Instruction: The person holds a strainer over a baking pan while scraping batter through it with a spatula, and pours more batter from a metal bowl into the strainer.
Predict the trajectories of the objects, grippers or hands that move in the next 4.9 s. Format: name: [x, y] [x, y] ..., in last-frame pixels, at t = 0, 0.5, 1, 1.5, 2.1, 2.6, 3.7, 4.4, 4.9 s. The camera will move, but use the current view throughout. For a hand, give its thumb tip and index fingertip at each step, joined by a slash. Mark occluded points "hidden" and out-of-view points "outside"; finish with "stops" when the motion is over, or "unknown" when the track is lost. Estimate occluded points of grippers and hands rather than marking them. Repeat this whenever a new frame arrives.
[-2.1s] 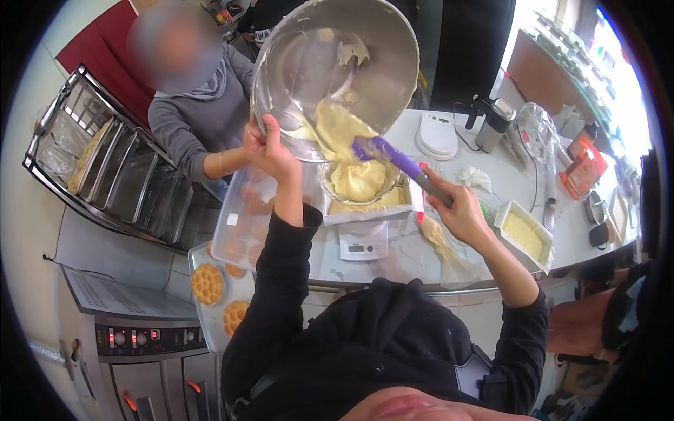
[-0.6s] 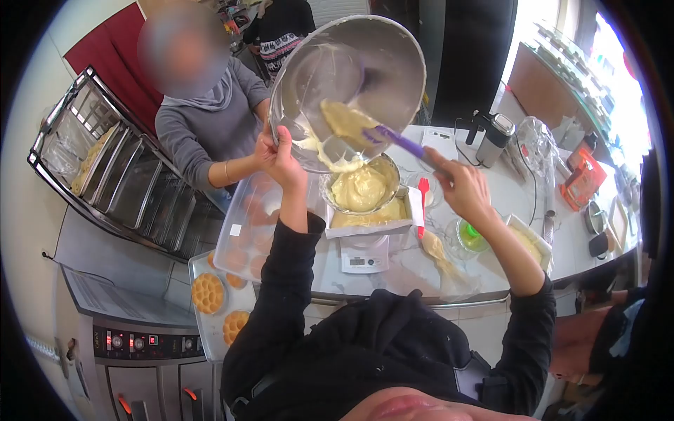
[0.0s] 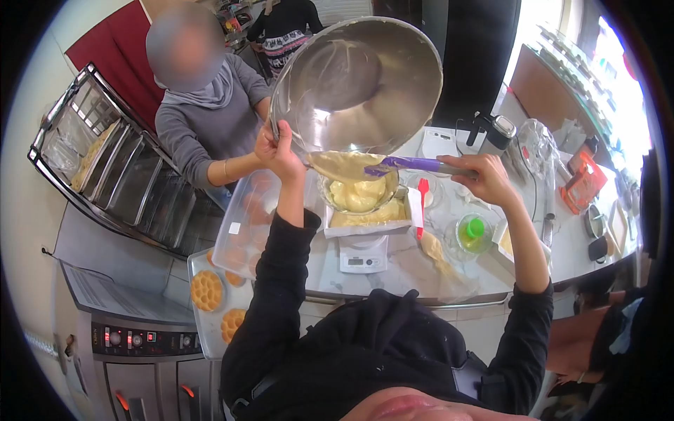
large steel mixing bowl: [355, 91] [350, 84] [337, 83] [322, 79] [331, 82] [326, 83] [331, 88] [341, 81] [332, 77]
purple spatula with gray handle: [398, 164] [401, 153] [388, 144] [399, 187] [414, 151] [429, 121] [418, 132] [389, 174] [387, 117]
left hand: [284, 120]/[278, 146] [277, 124]/[273, 150] [272, 121]/[268, 149] [260, 117]/[261, 146] [260, 126]/[258, 151] [261, 121]/[259, 147] [266, 128]/[262, 157] [277, 111]/[271, 139] [258, 118]/[255, 143]
right hand: [460, 179]/[445, 157] [452, 188]/[443, 161] [444, 189]/[436, 164] [461, 237]/[438, 214] [447, 186]/[443, 171] [475, 193]/[474, 163] [459, 190]/[458, 159] [452, 208]/[444, 182] [433, 164]/[432, 146]

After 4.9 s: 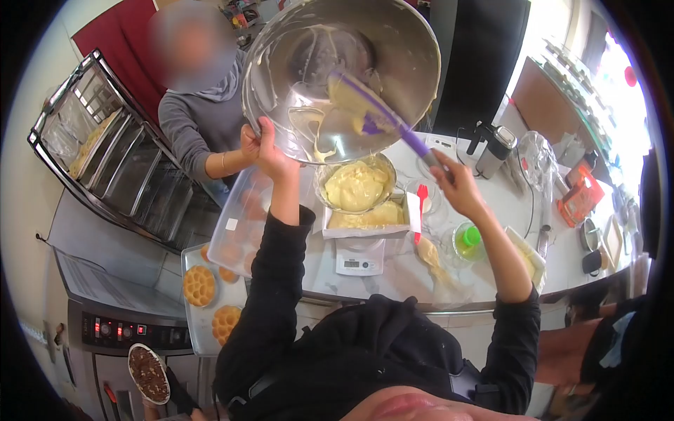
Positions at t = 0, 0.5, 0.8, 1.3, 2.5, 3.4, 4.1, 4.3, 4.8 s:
large steel mixing bowl: [341, 78] [350, 74] [332, 72] [311, 72] [306, 71] [305, 77] [327, 74] [312, 66] [346, 84]
purple spatula with gray handle: [392, 121] [377, 151] [396, 133] [383, 188] [400, 164] [381, 166] [361, 148] [372, 176] [392, 116]
left hand: [264, 113]/[260, 139] [270, 104]/[264, 132] [268, 102]/[265, 131] [251, 109]/[253, 133] [247, 104]/[243, 133] [253, 103]/[254, 129] [267, 106]/[265, 134] [255, 106]/[253, 135] [265, 112]/[258, 136]
right hand: [435, 170]/[435, 152] [429, 183]/[420, 170] [442, 191]/[442, 166] [432, 234]/[422, 209] [450, 199]/[450, 179] [408, 217]/[412, 200] [408, 198]/[404, 170] [423, 221]/[414, 195] [444, 154]/[440, 132]

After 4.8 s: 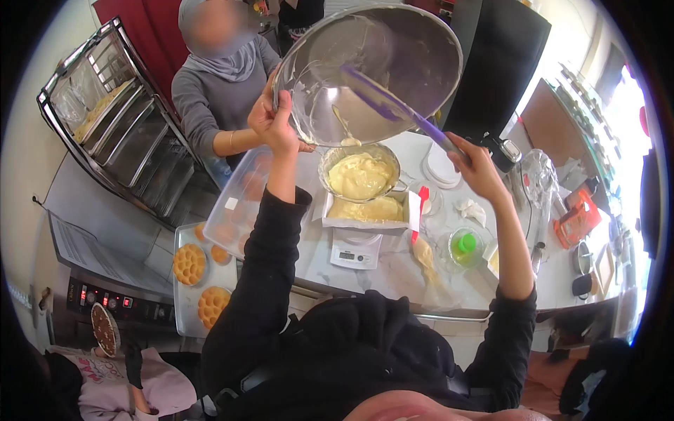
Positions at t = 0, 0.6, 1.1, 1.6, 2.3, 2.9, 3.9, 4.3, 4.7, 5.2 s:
large steel mixing bowl: [366, 74] [343, 81] [394, 90] [382, 74] [366, 66] [381, 78] [375, 73] [326, 57] [357, 56] [377, 97]
purple spatula with gray handle: [405, 112] [408, 156] [409, 127] [413, 141] [403, 83] [414, 71] [386, 148] [403, 160] [408, 183] [475, 183]
left hand: [285, 90]/[275, 112] [271, 86]/[260, 113] [280, 89]/[266, 118] [270, 79]/[262, 98] [271, 89]/[259, 110] [296, 87]/[277, 111] [283, 92]/[270, 118] [256, 74]/[250, 102] [292, 55]/[290, 53] [328, 86]/[325, 90]
right hand: [452, 155]/[450, 133] [462, 193]/[457, 174] [448, 167]/[447, 148] [464, 189]/[460, 168] [463, 126]/[456, 101] [491, 109]/[481, 84] [432, 180]/[424, 171] [459, 193]/[457, 174] [462, 204]/[457, 186] [521, 211]/[517, 191]

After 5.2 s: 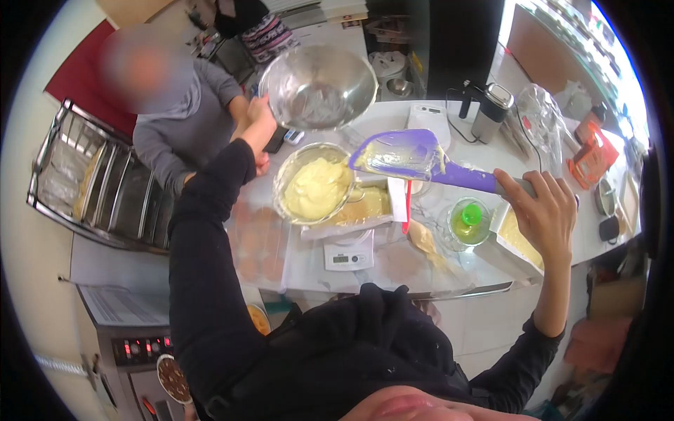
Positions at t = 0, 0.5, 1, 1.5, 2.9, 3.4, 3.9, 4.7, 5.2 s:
large steel mixing bowl: [318, 87] [338, 116] [342, 125] stops
purple spatula with gray handle: [442, 172] [468, 178] [454, 158] [477, 174] [397, 178] [381, 187] [362, 219] [336, 237] [327, 236]
round metal strainer with wire handle: [314, 184] [314, 184] [314, 184] [314, 184] [304, 183] [313, 183] [325, 203] stops
left hand: [267, 92]/[267, 97] [291, 109]/[291, 110] [307, 131]/[307, 132] [253, 175]/[268, 152] [267, 187]/[266, 188] [281, 224]/[278, 217] [298, 260]/[295, 245] [308, 263]/[296, 251] [322, 261]/[306, 252]
right hand: [514, 195]/[502, 174] [514, 215]/[517, 192] [494, 206]/[486, 199] [500, 221]/[487, 213] [425, 230]/[422, 219] [437, 239]/[430, 212] [455, 233]/[425, 212] [372, 314]/[378, 268] [359, 314]/[364, 288]

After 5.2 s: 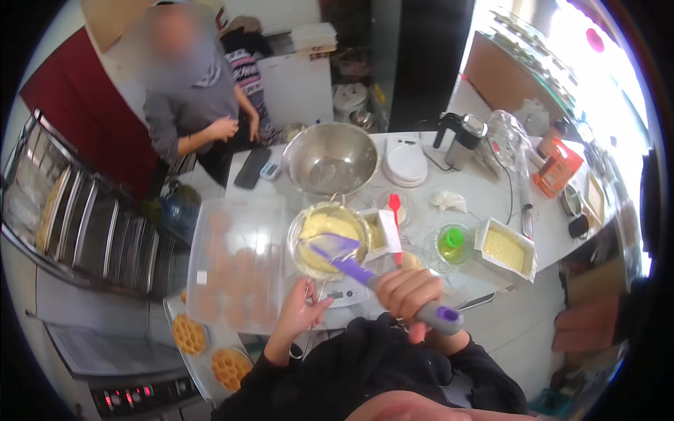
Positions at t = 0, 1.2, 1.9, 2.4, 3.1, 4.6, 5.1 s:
purple spatula with gray handle: [369, 278] [344, 238] [406, 242] [434, 266] [369, 281] [426, 287] [405, 257]
round metal strainer with wire handle: [329, 241] [328, 234] [320, 233] [326, 230] [336, 240] [356, 223] [342, 220]
left hand: [332, 301]/[314, 294] [327, 286]/[320, 269] [334, 277]/[321, 272] [336, 281]/[321, 277] [345, 297]/[338, 285] [352, 286]/[345, 273] [328, 288]/[321, 266]
right hand: [423, 344]/[411, 321] [371, 274]/[374, 257] [350, 269]/[374, 253] [383, 264]/[394, 269] [423, 234]/[422, 262] [396, 277]/[406, 289] [380, 251]/[388, 267]

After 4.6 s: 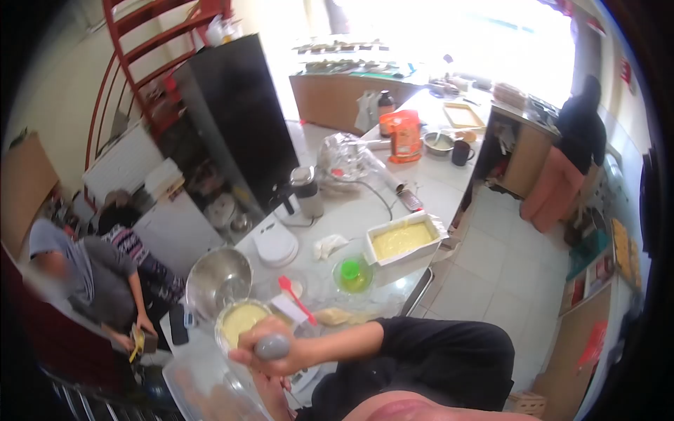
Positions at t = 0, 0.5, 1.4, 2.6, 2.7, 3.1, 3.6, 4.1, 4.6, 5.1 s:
purple spatula with gray handle: [268, 345] [254, 333] [246, 306] [244, 334] [241, 345] [230, 366] [241, 334] [254, 305] [255, 336] [253, 332]
round metal strainer with wire handle: [243, 324] [240, 326] [241, 342] [231, 349] [228, 352] [221, 348] [239, 337] [244, 340] [237, 342] [238, 341]
left hand: [276, 366]/[266, 360] [270, 376]/[257, 365] [273, 378]/[264, 376] [267, 372]/[261, 371] [263, 374]/[258, 373] [259, 374]/[249, 364] [270, 367]/[263, 369] [271, 374]/[261, 376] [267, 378]/[255, 380] [268, 377]/[256, 379]
right hand: [232, 352]/[257, 354] [227, 340]/[252, 344] [255, 263]/[257, 283] [248, 296]/[261, 316] [255, 314]/[275, 327] [236, 345]/[248, 348] [219, 333]/[241, 337] [223, 300]/[245, 313] [223, 342]/[252, 345] [223, 336]/[251, 340]

